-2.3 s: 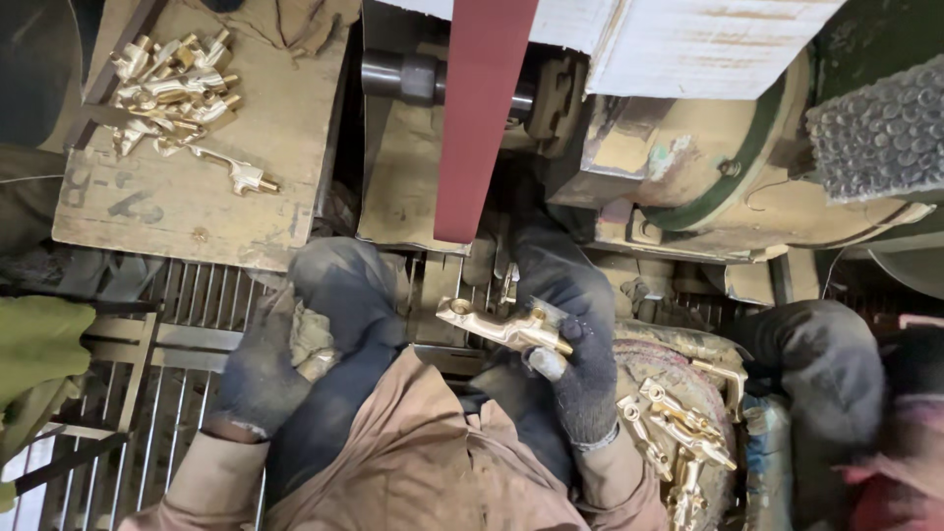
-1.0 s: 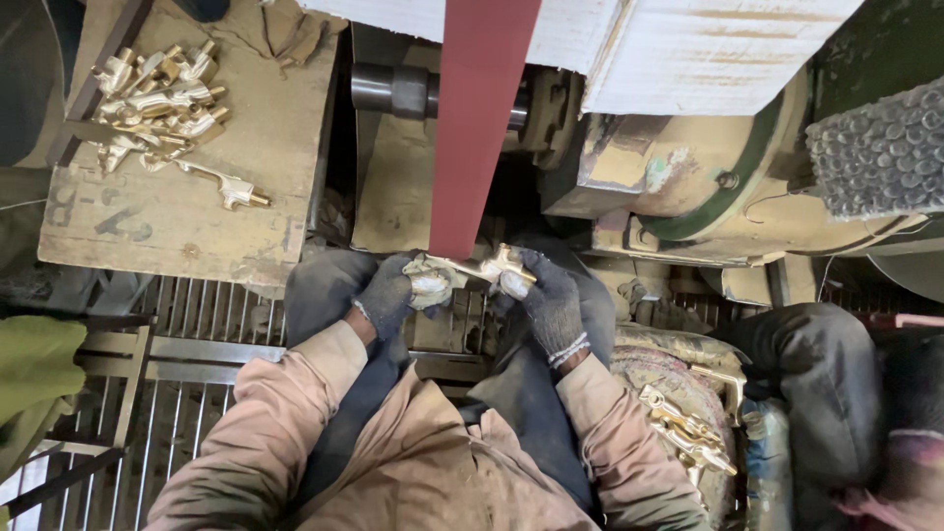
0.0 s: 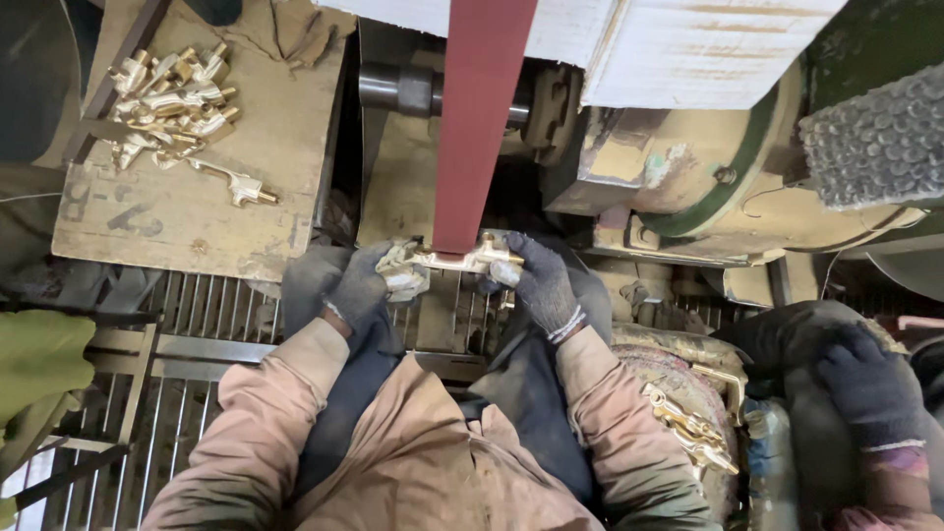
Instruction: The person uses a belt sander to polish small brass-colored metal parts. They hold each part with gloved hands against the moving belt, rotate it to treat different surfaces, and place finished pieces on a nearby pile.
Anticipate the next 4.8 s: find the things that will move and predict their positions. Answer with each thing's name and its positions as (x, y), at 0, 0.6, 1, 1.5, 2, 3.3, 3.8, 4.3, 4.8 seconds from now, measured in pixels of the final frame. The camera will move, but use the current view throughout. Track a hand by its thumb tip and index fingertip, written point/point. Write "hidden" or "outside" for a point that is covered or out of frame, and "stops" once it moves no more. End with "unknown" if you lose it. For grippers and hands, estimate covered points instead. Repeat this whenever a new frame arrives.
brass faucet part: (465, 261) (447, 258) (450, 338) (554, 351) (681, 435) hidden hidden hidden hidden
brass faucet part: (233, 180) (233, 180) (233, 180) (233, 180) (233, 180) (233, 180) (243, 186) (253, 192) (302, 287)
crumpled gray rag: (403, 273) (402, 274) (412, 313) (426, 296) (436, 308) (274, 308) (276, 199) (277, 204) (259, 326)
left hand: (417, 262)/(430, 242) (413, 258)/(426, 258) (417, 315)/(440, 285) (437, 290)/(447, 265) (442, 305)/(451, 283) (298, 311)/(278, 271) (294, 196)/(265, 152) (291, 181)/(284, 153) (244, 274)/(272, 249)
right hand: (493, 260)/(487, 244) (479, 232)/(470, 249) (474, 388)/(449, 353) (560, 409)/(570, 370) (680, 464)/(681, 453) (529, 342)/(533, 314) (527, 333)/(534, 319) (528, 334)/(533, 320) (511, 352)/(513, 318)

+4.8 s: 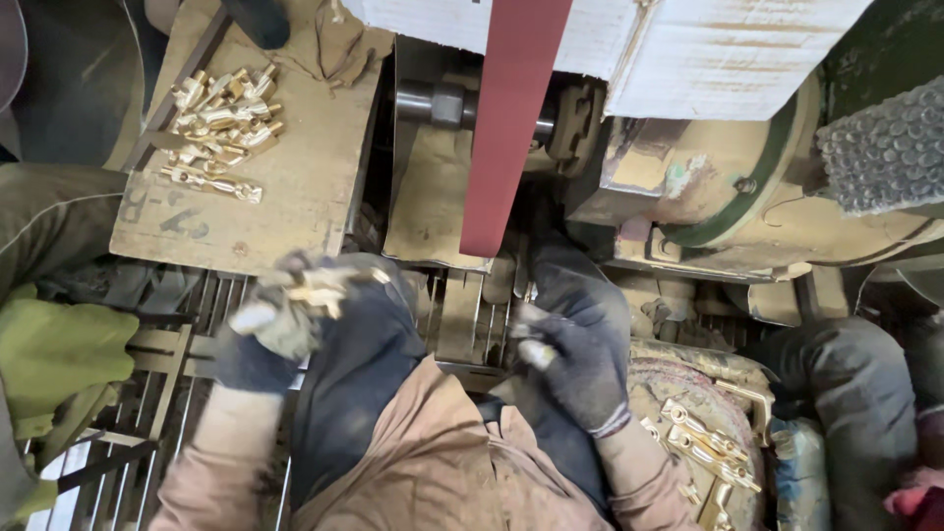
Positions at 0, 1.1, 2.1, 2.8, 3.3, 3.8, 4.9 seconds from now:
brass faucet part: (327, 291) (497, 311) (485, 268) (481, 270) (473, 274) (481, 299) (478, 336)
crumpled gray rag: (288, 317) (456, 318) (456, 295) (458, 309) (455, 302) (427, 332) (411, 341)
left hand: (277, 268)/(303, 246) (477, 333)/(483, 291) (473, 278)/(477, 270) (482, 282)/(491, 273) (482, 278)/(490, 273) (448, 323)/(460, 303) (413, 350)/(431, 298)
right hand: (524, 348)/(526, 316) (537, 330)/(540, 287) (510, 256)/(525, 225) (502, 211)/(497, 204) (501, 203)/(493, 218) (527, 269)/(520, 259) (529, 349)/(517, 310)

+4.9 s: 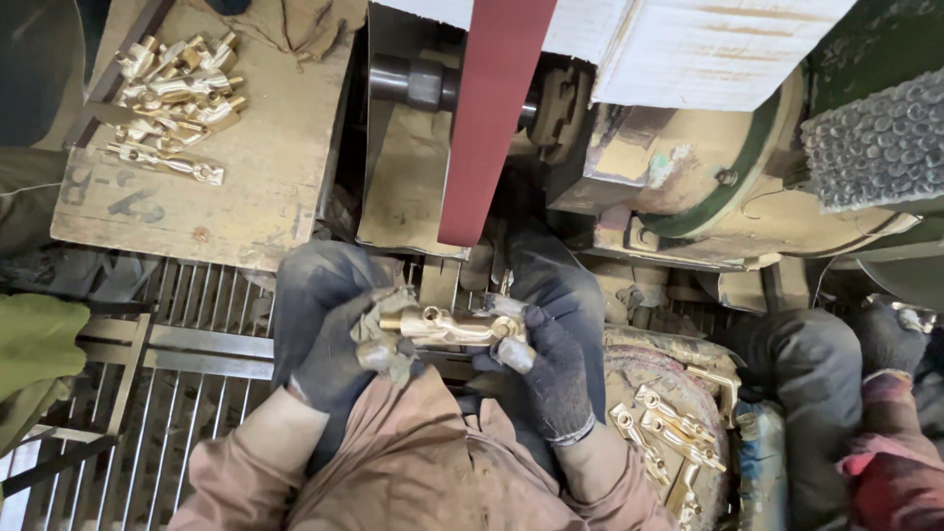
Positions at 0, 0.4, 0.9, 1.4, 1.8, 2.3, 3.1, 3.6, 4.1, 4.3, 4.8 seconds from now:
brass faucet part: (454, 327) (444, 275) (437, 244) (433, 233) (438, 241) (436, 241) (434, 253) (438, 280) (434, 238) (433, 239) (464, 310)
crumpled gray rag: (385, 336) (383, 280) (387, 252) (403, 248) (389, 250) (389, 250) (387, 270) (377, 290) (392, 256) (399, 254) (406, 332)
left hand: (388, 346)/(406, 291) (395, 279)/(407, 242) (411, 230)/(412, 200) (422, 214)/(424, 214) (410, 231)/(411, 207) (407, 223)/(414, 211) (391, 234)/(403, 222) (386, 292)/(399, 254) (410, 231)/(415, 221) (412, 226)/(417, 223) (421, 341)/(430, 296)
right hand: (508, 343)/(495, 304) (494, 296)/(493, 267) (478, 252)/(469, 241) (479, 226)/(471, 235) (479, 247)/(470, 246) (477, 258)/(473, 236) (475, 267)/(467, 253) (490, 298)/(491, 260) (480, 232)/(468, 239) (481, 229)/(468, 241) (524, 310)/(492, 285)

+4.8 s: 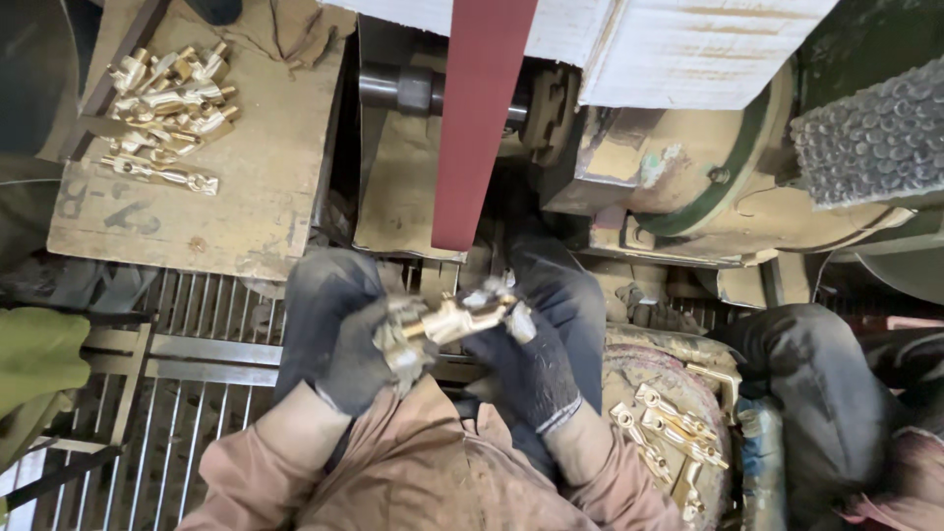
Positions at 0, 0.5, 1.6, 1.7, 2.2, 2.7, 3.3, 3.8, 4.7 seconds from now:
brass faucet part: (460, 319) (487, 385) (461, 261) (462, 259) (459, 253) (452, 254) (454, 253) (459, 252) (461, 256)
crumpled gray rag: (403, 342) (417, 352) (402, 278) (404, 275) (412, 276) (412, 273) (415, 276) (418, 277) (422, 287)
left hand: (418, 351)/(426, 305) (427, 350)/(446, 333) (432, 271)/(433, 249) (433, 266)/(434, 246) (427, 246)/(437, 237) (428, 244)/(435, 241) (431, 245)/(441, 242) (436, 249)/(441, 247) (442, 263)/(451, 264)
right hand: (519, 318)/(488, 293) (493, 360)/(469, 382) (478, 272)/(486, 241) (476, 270)/(485, 239) (484, 251)/(479, 241) (481, 238)/(477, 247) (487, 236)/(478, 242) (494, 237)/(483, 243) (502, 238)/(488, 255)

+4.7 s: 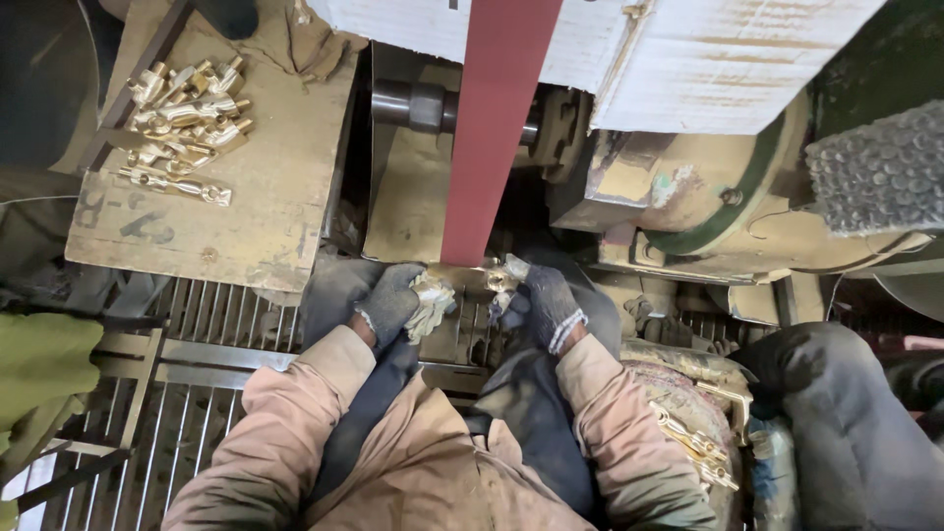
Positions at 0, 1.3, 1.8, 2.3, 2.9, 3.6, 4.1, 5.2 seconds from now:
brass faucet part: (469, 274) (484, 280) (473, 280) (468, 271) (455, 324) (565, 365) (667, 465) hidden
crumpled gray rag: (429, 305) (438, 299) (418, 305) (422, 296) (410, 325) (428, 329) (428, 333) (332, 262)
left hand: (450, 281)/(459, 282) (453, 233)/(483, 259) (438, 281)/(451, 279) (445, 261)/(451, 264) (427, 314)/(442, 291) (446, 326)/(453, 318) (442, 334)/(450, 322) (339, 247)/(338, 219)
right hand: (510, 257)/(496, 273) (519, 286)/(515, 270) (505, 287)/(503, 264) (496, 256)/(488, 259) (491, 357)/(482, 347) (597, 419)/(583, 376) (691, 499)/(694, 483) (531, 332)/(536, 314)

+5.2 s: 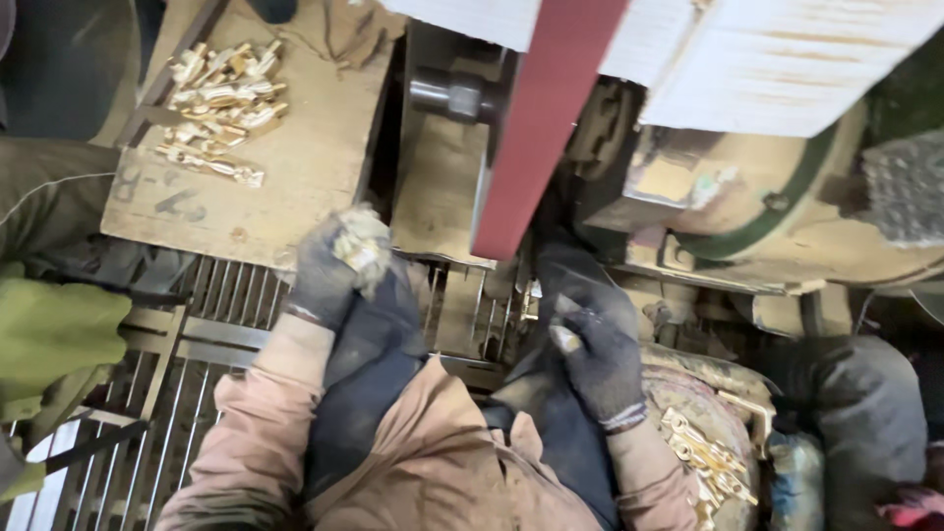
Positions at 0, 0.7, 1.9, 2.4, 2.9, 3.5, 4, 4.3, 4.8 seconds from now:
brass faucet part: (211, 164) (215, 173) (429, 344) (506, 361) (497, 275) (493, 265) (489, 267) (482, 273) (477, 276)
crumpled gray rag: (363, 248) hidden (364, 349) (449, 367) (458, 297) (463, 294) (463, 311) stops
left hand: (370, 233)/(370, 205) (204, 131)/(201, 124) (348, 322)/(369, 307) (451, 328)/(452, 346) (485, 304)/(481, 273) (490, 291)/(493, 274) (494, 296)/(498, 281) (496, 298)/(497, 288) (491, 280)/(500, 281)
right hand: (556, 329)/(562, 311) (555, 313)/(560, 290) (464, 401)/(475, 325) (544, 390)/(548, 332) (531, 292)/(546, 271) (521, 269)/(539, 249) (514, 232)/(517, 209) (513, 218)/(509, 207) (515, 210)/(505, 225)

